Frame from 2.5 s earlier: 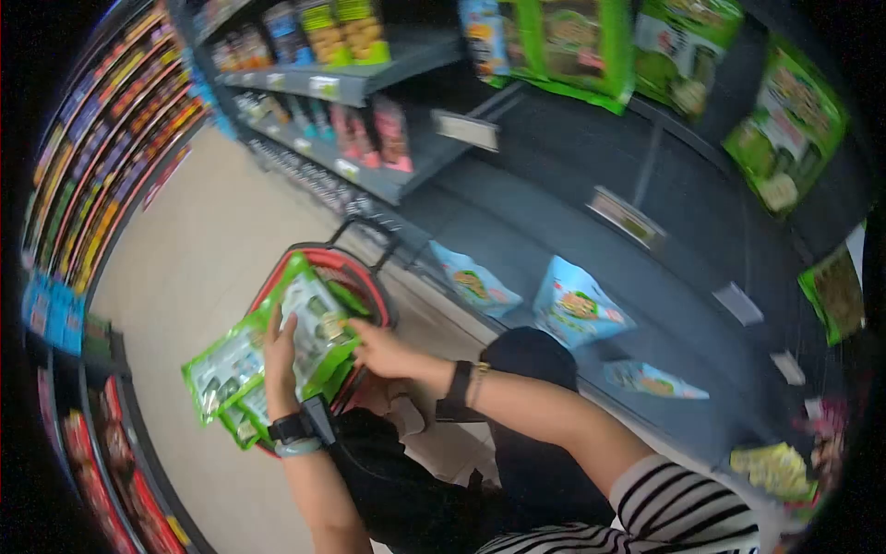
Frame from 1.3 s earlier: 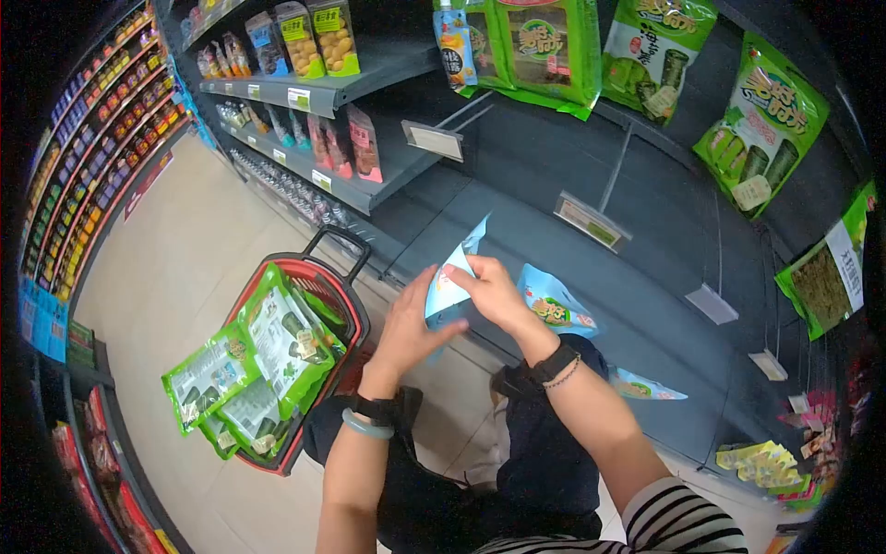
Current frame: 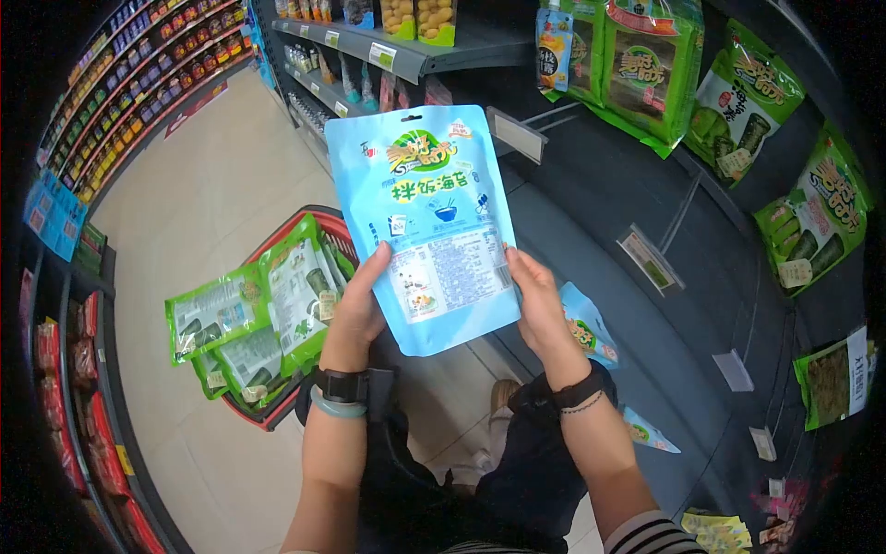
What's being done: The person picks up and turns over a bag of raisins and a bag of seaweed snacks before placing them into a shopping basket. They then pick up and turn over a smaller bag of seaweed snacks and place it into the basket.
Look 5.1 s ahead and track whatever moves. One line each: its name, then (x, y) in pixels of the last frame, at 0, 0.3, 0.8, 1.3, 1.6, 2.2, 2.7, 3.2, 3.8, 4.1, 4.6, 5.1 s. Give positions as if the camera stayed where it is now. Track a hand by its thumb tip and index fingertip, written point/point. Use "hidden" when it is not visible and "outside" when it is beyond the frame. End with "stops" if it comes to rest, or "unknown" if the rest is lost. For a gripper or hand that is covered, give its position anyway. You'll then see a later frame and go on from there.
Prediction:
light blue seaweed snack pouch: (425, 229) (422, 224) (428, 221) (422, 206) (426, 206) (356, 220) (297, 279) (279, 272) (282, 281) stops
light blue seaweed snack pouch: (587, 328) (587, 328) (587, 328) (587, 328) (587, 328) (587, 328) (587, 328) (587, 328) (573, 331) (544, 295) (448, 270) (403, 246)
left hand: (384, 245)/(409, 231) (374, 239)/(403, 226) (378, 229)/(411, 222) (366, 222)/(400, 217) (364, 221)/(398, 217) (308, 245)/(333, 235) (280, 276)/(260, 260) (335, 276)/(316, 253) (509, 287)/(504, 259) (511, 346)/(514, 286) (393, 242)/(404, 246) (332, 237)/(359, 226)
right hand: (511, 250)/(485, 250) (504, 245)/(479, 245) (505, 243)/(480, 240) (505, 243)/(482, 252) (500, 245)/(486, 249) (429, 256)/(437, 227) (331, 305)/(327, 275) (385, 281)/(390, 265) (587, 315)/(600, 300) (569, 275)/(563, 275) (531, 260)/(533, 248) (490, 285)/(469, 281)

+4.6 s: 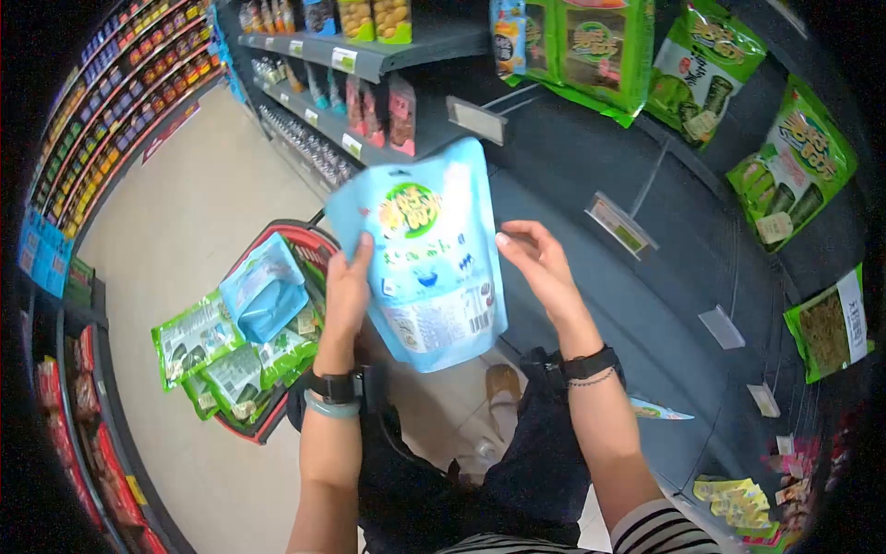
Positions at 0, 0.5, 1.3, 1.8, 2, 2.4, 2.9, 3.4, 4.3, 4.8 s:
light blue seaweed snack pouch: (422, 258) (372, 239) (319, 242) (208, 302) (205, 344) (208, 353) (217, 356) stops
light blue seaweed snack pouch: (658, 410) (658, 410) (658, 410) (658, 410) (658, 410) (658, 410) (658, 410) (622, 398) (373, 318) (398, 328)
left hand: (365, 235)/(377, 239) (305, 234)/(331, 223) (272, 267)/(279, 246) (183, 337)/(167, 332) (186, 361)/(168, 363) (211, 328)/(178, 323) (554, 331)/(552, 291) (567, 375)/(575, 344) (387, 301)/(413, 314) (409, 332)/(466, 334)
right hand: (502, 237)/(504, 227) (462, 265)/(442, 265) (385, 270)/(377, 270) (263, 361)/(254, 323) (265, 377)/(253, 345) (285, 357)/(274, 336) (612, 386)/(618, 375) (647, 392)/(650, 390) (460, 400)/(423, 401) (471, 422)/(447, 405)

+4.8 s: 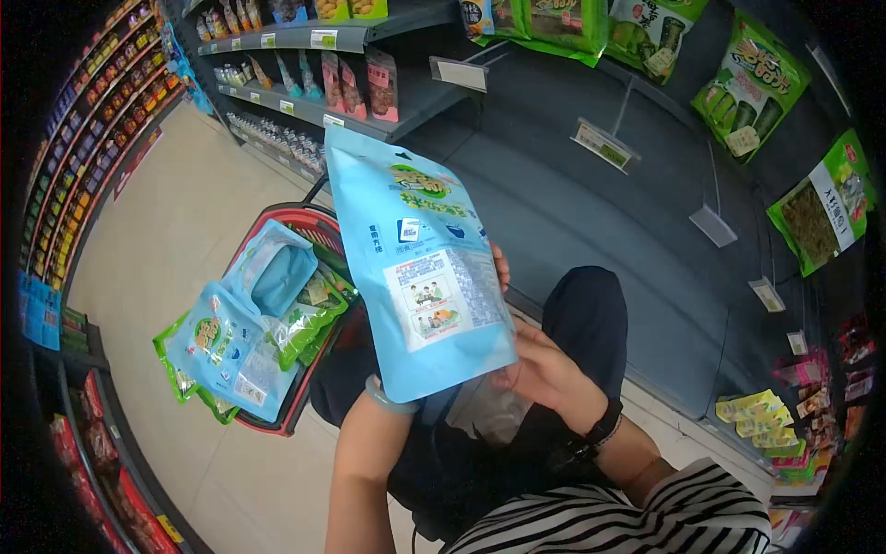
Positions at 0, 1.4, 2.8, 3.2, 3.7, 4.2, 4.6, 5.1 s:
light blue seaweed snack pouch: (419, 263) (502, 218) (472, 262) (484, 221) (486, 231) (485, 233) stops
left hand: (437, 253)/(489, 248) (448, 249)/(462, 232) (407, 230)/(406, 222) (446, 203)/(432, 176) (466, 200)/(452, 183) (468, 202)/(451, 185) (462, 210)/(441, 192) (452, 213)/(434, 200)
right hand: (511, 333)/(483, 324) (556, 299)/(551, 278) (509, 282)/(508, 283) (514, 227)/(511, 231) (513, 232)/(512, 240) (513, 239)/(515, 240) (509, 246)/(510, 244) (506, 265)/(519, 252)

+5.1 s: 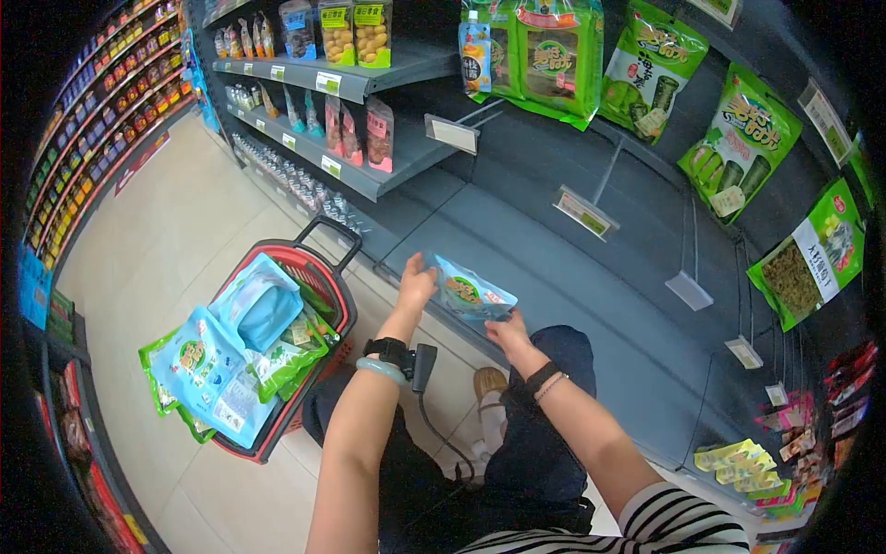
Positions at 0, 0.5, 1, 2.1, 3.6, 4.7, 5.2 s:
light blue seaweed snack pouch: (471, 292) (468, 289) (415, 286) (447, 301) (441, 317) (459, 323) (474, 305)
left hand: (435, 269)/(419, 254) (422, 256)/(396, 250) (368, 274)/(382, 286) (399, 309)/(409, 290) (419, 318)/(407, 277) (456, 315)/(451, 302) (455, 316)/(450, 309)
right hand: (484, 321)/(499, 308) (498, 285)/(494, 290) (491, 246)/(483, 235) (493, 289)/(504, 290) (471, 297)/(476, 308) (473, 303)/(469, 296) (463, 308)/(456, 303)

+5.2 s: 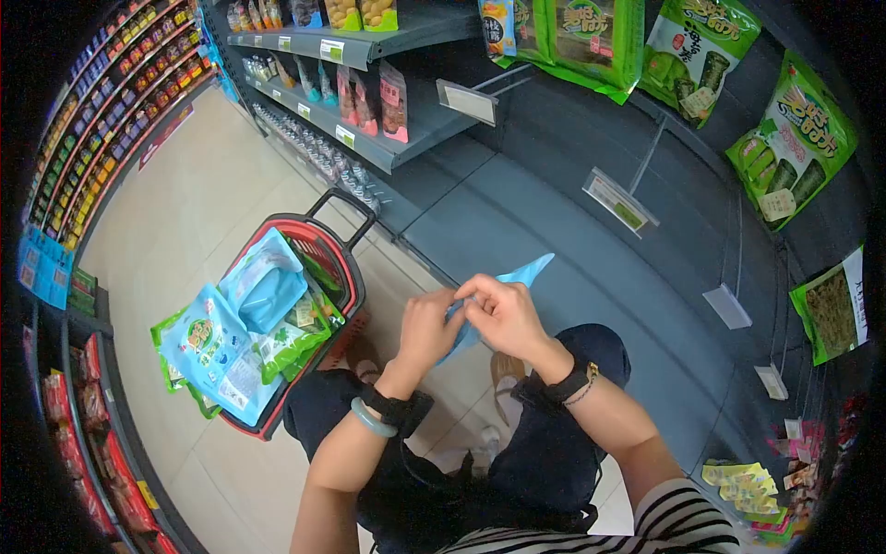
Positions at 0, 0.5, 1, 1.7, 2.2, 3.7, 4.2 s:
light blue seaweed snack pouch: (485, 298) (486, 287) (455, 304) (460, 293) (455, 293) (450, 241) (444, 233)
left hand: (464, 307)/(460, 298) (462, 303)/(459, 295) (450, 282)/(448, 275) (450, 289)/(448, 282) (440, 291)/(438, 280) (381, 264)/(393, 236) (407, 264)/(394, 244)
right hand: (471, 303)/(463, 297) (468, 293)/(466, 276) (473, 282)/(483, 282) (459, 281)/(469, 283) (464, 281)/(464, 273) (514, 231)/(466, 255) (480, 250)/(459, 257)

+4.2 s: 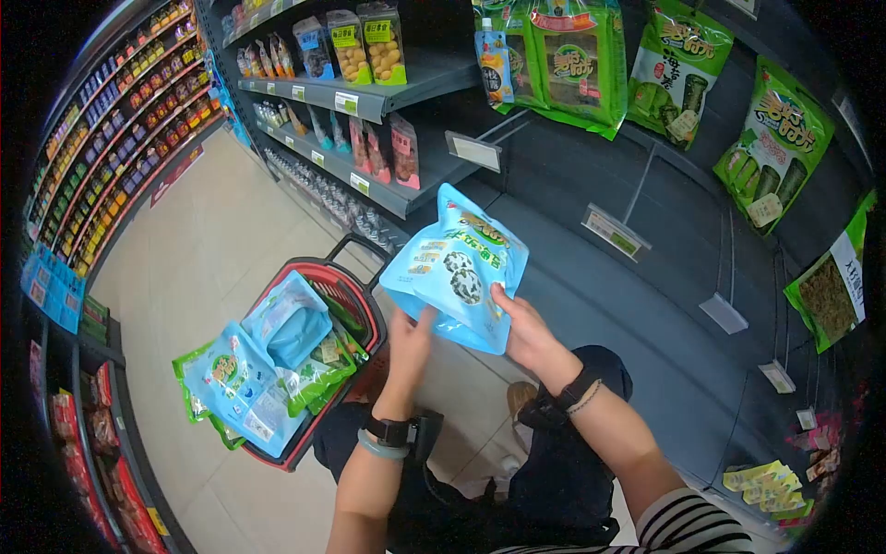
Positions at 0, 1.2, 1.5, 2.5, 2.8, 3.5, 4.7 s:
light blue seaweed snack pouch: (460, 271) (472, 332) (476, 339) (475, 322) (476, 313) (467, 331) (459, 349)
left hand: (428, 301)/(415, 284) (462, 335)/(458, 309) (463, 344)/(463, 318) (454, 345)/(455, 316) (453, 336)/(450, 316) (454, 326)/(453, 314) (428, 338)/(424, 334)
right hand: (494, 286)/(475, 293) (477, 305)/(492, 298) (483, 311)/(495, 302) (494, 296)/(502, 295) (497, 287)/(504, 289) (464, 328)/(484, 294) (482, 351)/(480, 330)

